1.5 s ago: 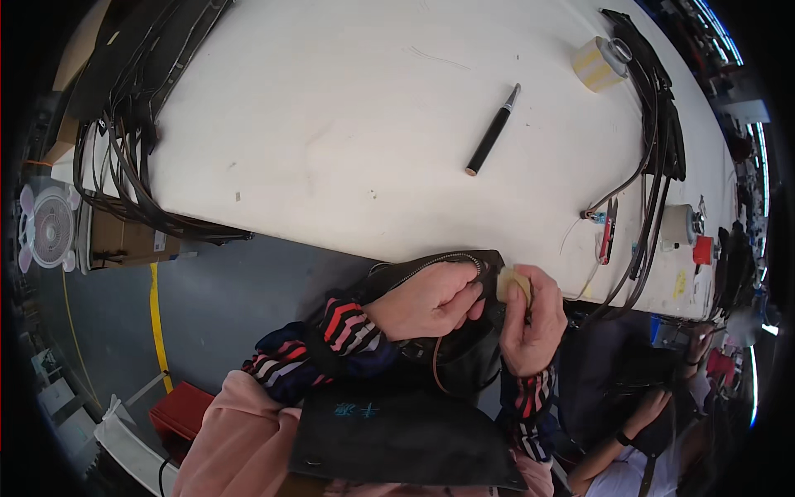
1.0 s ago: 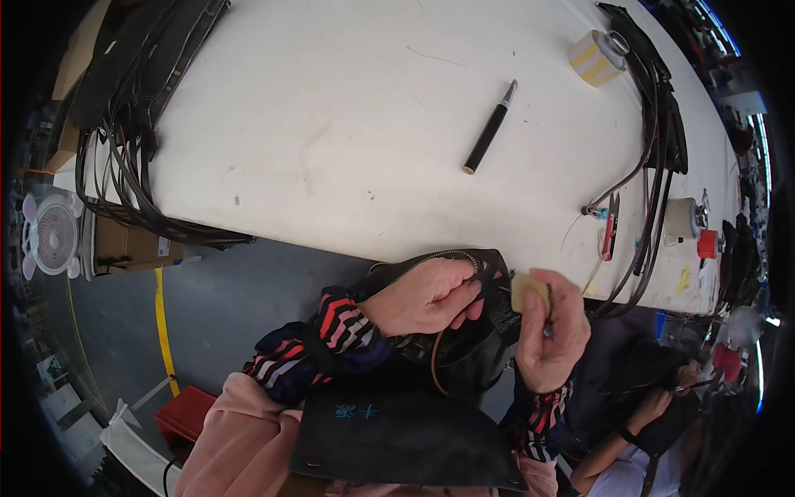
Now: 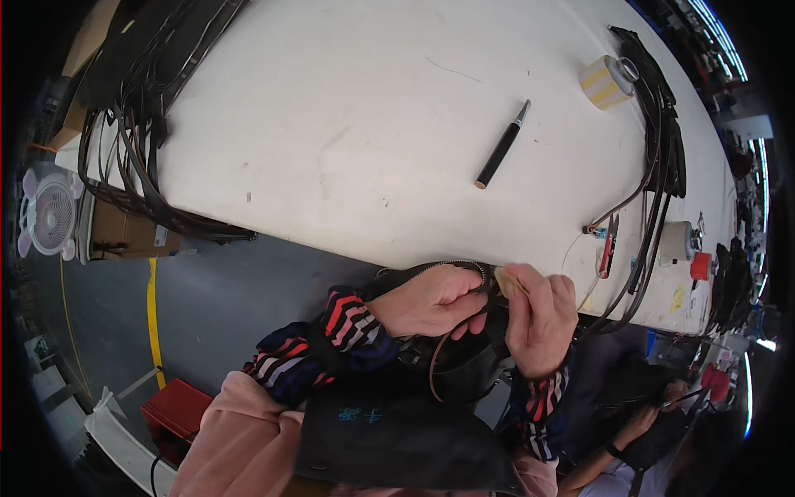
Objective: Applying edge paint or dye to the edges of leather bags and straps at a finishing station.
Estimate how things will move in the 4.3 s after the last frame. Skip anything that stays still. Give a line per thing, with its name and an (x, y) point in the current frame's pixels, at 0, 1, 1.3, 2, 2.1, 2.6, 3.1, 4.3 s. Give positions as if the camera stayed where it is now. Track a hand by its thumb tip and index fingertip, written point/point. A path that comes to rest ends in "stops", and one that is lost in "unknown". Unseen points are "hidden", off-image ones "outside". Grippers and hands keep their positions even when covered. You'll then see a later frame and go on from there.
beige rubber block: (509, 282) (519, 285) (553, 295) (540, 305) (587, 293) (547, 277) (512, 288) (572, 225)
left hand: (487, 299)/(480, 320) (489, 299)/(482, 324) (488, 300)/(485, 319) (488, 298)/(486, 314) (488, 299)/(483, 316) (483, 303)/(475, 318) (484, 303)/(481, 311) (457, 329)/(499, 302)
right hand: (515, 287)/(517, 269) (516, 284)/(519, 265) (544, 297)/(551, 280) (557, 300)/(556, 287) (584, 288)/(580, 273) (540, 275)/(542, 259) (518, 288)/(523, 275) (481, 363)/(482, 356)

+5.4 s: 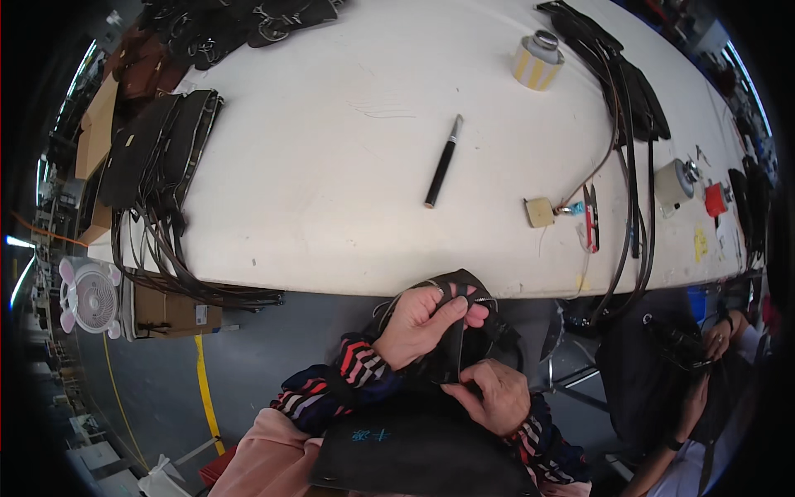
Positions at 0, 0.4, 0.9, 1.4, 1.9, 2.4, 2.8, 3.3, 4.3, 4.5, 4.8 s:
black zippered bag with strap: (462, 340) (473, 341) (466, 341) (476, 337) (468, 341) (466, 344) (465, 346) (464, 338) (426, 246) (438, 232) (428, 218)
black-handled brush: (443, 162) (443, 162) (551, 262) (544, 322) (504, 333) (512, 348) (496, 343) (567, 320) (306, 108) stops
left hand: (461, 302)/(474, 295) (466, 311)/(474, 317) (478, 308)/(487, 306) (481, 309)/(481, 309) (480, 312)/(484, 300) (479, 313)/(466, 319) (474, 313)/(479, 303) (461, 312)/(470, 306) (457, 340)/(456, 289) (434, 292)/(432, 259) (404, 294)/(414, 265)
right hand: (448, 390)/(470, 381) (468, 156)/(462, 141) (536, 236)/(542, 223) (527, 293)/(533, 293) (493, 300)/(500, 296) (489, 311)/(496, 306) (489, 306)/(498, 301) (550, 280)/(554, 280) (519, 246)/(524, 209) (575, 290)/(577, 263) (551, 314)/(550, 301)

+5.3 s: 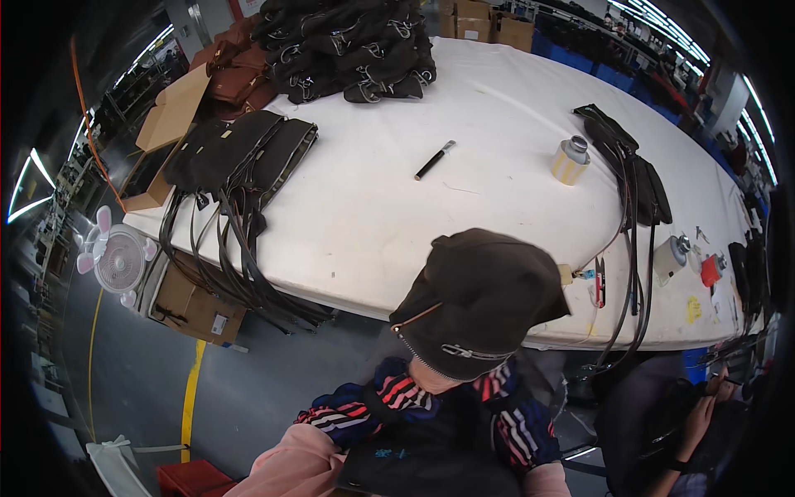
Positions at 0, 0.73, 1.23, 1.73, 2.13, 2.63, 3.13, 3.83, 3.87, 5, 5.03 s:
black zippered bag with strap: (482, 301) (482, 318) (488, 279) (490, 268) (488, 271) (494, 274) (476, 275) (485, 284) (484, 284) (480, 277) (480, 277)
left hand: (482, 347)/(474, 335) (465, 315)/(464, 295) (465, 305)/(470, 287) (459, 302)/(461, 273) (484, 304)/(484, 278) (467, 244)/(476, 202) (407, 233)/(432, 218) (472, 266)/(495, 251) (470, 265)/(495, 250) (458, 328)/(486, 276) (462, 328)/(489, 275)
right hand: (508, 424)/(507, 412) (462, 355)/(467, 342) (430, 308)/(436, 298) (487, 327)/(489, 316) (503, 337)/(504, 320) (534, 272)/(544, 230) (551, 296)/(540, 273) (539, 284)/(536, 267) (540, 286)/(536, 268) (548, 346)/(553, 328) (545, 345)/(552, 327)

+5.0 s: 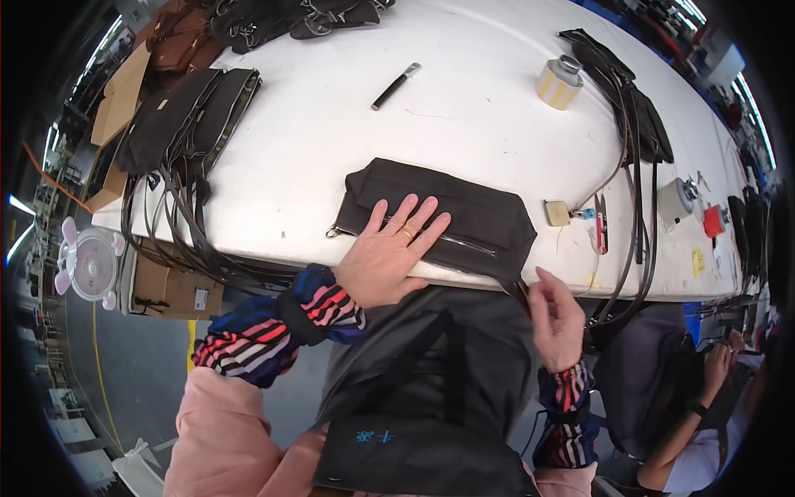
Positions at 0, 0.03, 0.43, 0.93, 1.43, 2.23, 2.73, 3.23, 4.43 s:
black zippered bag with strap: (441, 219) (442, 219) (433, 219) (436, 230) (490, 228) (435, 233) (425, 234) (417, 230) (402, 272)
left hand: (423, 282)/(448, 217) (428, 282)/(452, 215) (467, 289)/(487, 218) (455, 304)/(483, 248) (479, 340)/(486, 239) (396, 279)/(408, 261) (385, 278)/(400, 259) (374, 276)/(388, 261) (314, 294)/(330, 277)
right hand: (534, 296)/(539, 274) (530, 296)/(538, 272) (505, 295)/(512, 293) (514, 289)/(495, 306) (524, 310)/(521, 292) (476, 321)/(466, 311) (479, 322)/(470, 320) (455, 364)/(462, 338) (520, 233)/(532, 209)

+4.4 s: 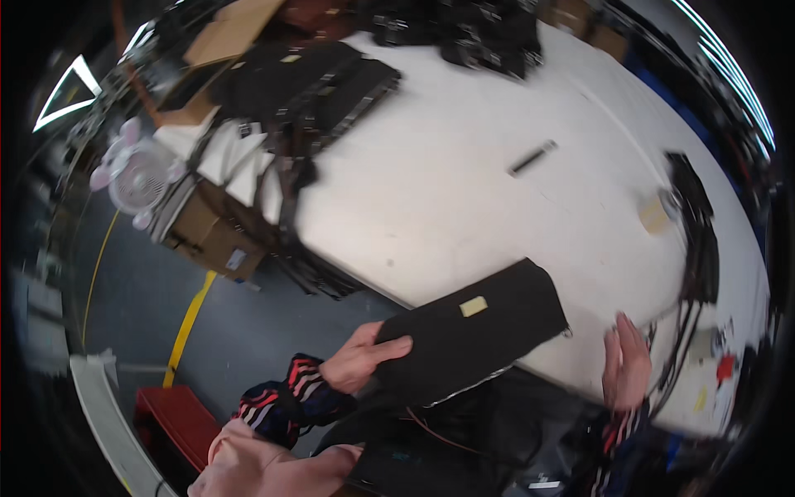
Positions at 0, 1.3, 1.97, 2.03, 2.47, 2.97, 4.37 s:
black zippered bag with strap: (470, 333) (349, 93) stops
black zippered bag with strap: hidden hidden (695, 209) (695, 209) (695, 209) (695, 209) (673, 256)
left hand: (406, 338)/(422, 324) (285, 230)/(297, 195) (319, 145)/(328, 103) (305, 149)/(319, 107) (479, 230)/(512, 211) outside outside
right hand: (591, 341)/(606, 323) (478, 412)/(486, 397) (501, 420)/(514, 405) (512, 421)/(526, 405) (679, 355)/(688, 345) (670, 282)/(677, 288) (649, 266)/(661, 269)

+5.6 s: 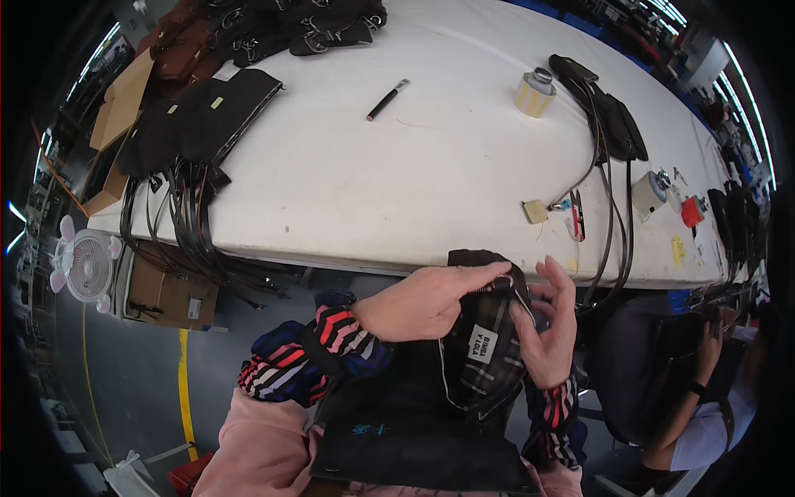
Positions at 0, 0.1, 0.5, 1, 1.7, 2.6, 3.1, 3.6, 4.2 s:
black-handled brush: (388, 99) (388, 99) (388, 99) (388, 99) (388, 99) (607, 47) (695, 186) (706, 179) (572, 337)
black zippered bag with strap: (482, 335) (482, 345) (458, 368) (460, 363) (469, 347) (455, 340) (464, 345) (468, 343) (477, 365)
left hand: (442, 303)/(504, 261) (441, 310)/(498, 280) (436, 331)/(465, 325) (462, 319)/(454, 334) (463, 317)/(467, 321) (440, 316)/(443, 327) (444, 319)/(447, 326) (461, 307)/(452, 319) (461, 336)/(468, 343)
right hand: (520, 308)/(543, 267) (512, 303)/(511, 277) (487, 339)/(480, 338) (478, 342)/(479, 335) (483, 256)/(485, 254) (601, 51)/(606, 57) (687, 183)/(688, 188) (693, 172)/(695, 177) (548, 325)/(549, 320)

